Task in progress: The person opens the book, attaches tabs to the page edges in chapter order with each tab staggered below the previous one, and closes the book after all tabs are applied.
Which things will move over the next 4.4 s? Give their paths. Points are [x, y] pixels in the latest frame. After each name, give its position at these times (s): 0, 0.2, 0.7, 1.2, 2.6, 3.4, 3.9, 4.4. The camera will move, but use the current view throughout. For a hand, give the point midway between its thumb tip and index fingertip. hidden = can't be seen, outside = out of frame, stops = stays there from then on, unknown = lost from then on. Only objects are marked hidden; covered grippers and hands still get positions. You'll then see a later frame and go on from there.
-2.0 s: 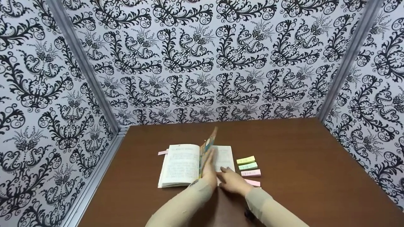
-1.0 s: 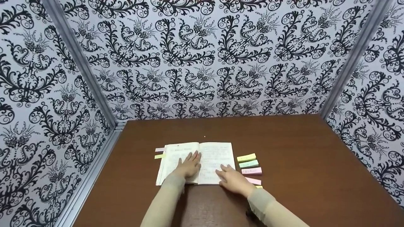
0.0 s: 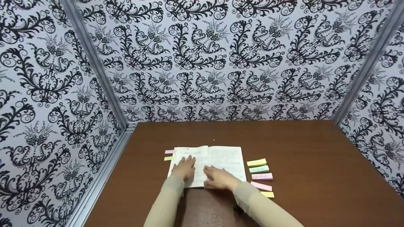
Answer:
left hand: [196, 164] [196, 165] [196, 165] [196, 165] [195, 165] [207, 158] [237, 159] [248, 163]
right hand: [204, 177] [204, 172] [205, 163] [205, 156] [199, 183] [209, 194] [231, 201] [234, 202]

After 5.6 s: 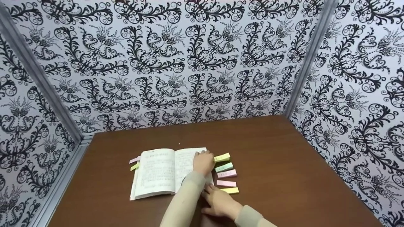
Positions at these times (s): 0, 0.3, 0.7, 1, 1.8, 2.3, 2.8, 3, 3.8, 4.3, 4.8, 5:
yellow sticky note pad: [222, 158] [219, 156] [217, 152] [217, 151] [213, 152] [211, 153] [217, 160] [223, 168] [231, 194] [230, 197] stops
left hand: [213, 163] [212, 161] [208, 157] [207, 156] [205, 156] [203, 157] [208, 165] [213, 174] [221, 198] stops
right hand: [202, 203] [203, 199] [217, 170] [230, 150] [221, 149] [223, 147] [227, 146] [227, 146] [230, 148] [229, 151] [226, 155] [225, 157]

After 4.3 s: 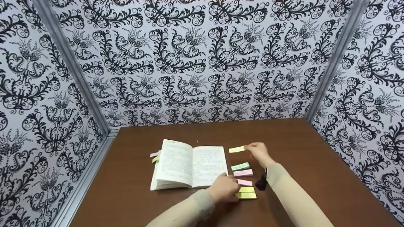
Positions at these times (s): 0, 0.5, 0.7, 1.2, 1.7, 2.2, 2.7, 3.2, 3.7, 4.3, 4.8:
yellow sticky tab: [237, 149] [235, 154] [233, 156] [232, 159] [232, 160] stops
left hand: [235, 198] [235, 198] [234, 198] [232, 186] [220, 169] [225, 170] [225, 171] [226, 172] [227, 170] [227, 173] [226, 175]
right hand: [246, 150] [243, 154] [242, 156] [239, 159] [239, 160] [239, 162] stops

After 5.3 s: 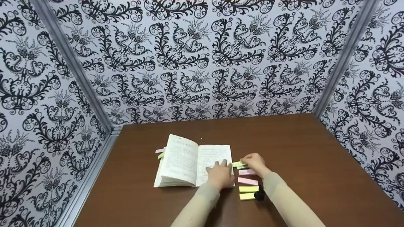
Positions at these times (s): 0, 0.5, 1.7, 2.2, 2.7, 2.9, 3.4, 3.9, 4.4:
left hand: [233, 172] [234, 172] [227, 184] [227, 181] [227, 180] [227, 181] [227, 180] [227, 180] [225, 174]
right hand: [243, 164] [243, 163] [240, 178] [237, 184] [238, 183] [238, 183] [238, 182] [238, 182] [239, 175]

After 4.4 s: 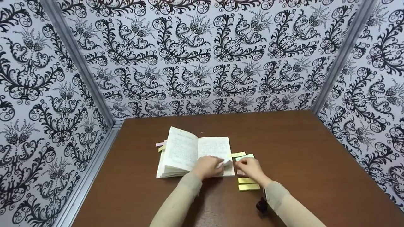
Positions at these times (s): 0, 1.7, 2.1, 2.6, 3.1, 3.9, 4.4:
yellow sticky tab: [238, 154] hidden [157, 151] [157, 158] stops
right hand: [238, 167] [214, 169] [215, 169] [215, 169] [208, 172] [194, 166] [195, 158]

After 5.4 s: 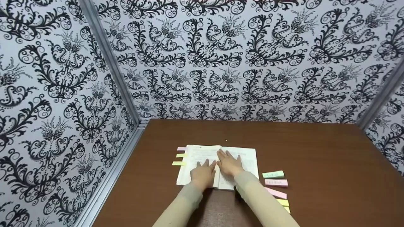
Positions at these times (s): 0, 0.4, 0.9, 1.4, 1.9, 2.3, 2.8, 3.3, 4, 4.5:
left hand: [216, 168] [217, 168] [215, 167] [214, 169] [213, 168] [215, 167] [229, 164] [251, 172] [263, 179] [263, 179]
right hand: [218, 158] [219, 155] [219, 159] [218, 170] unknown

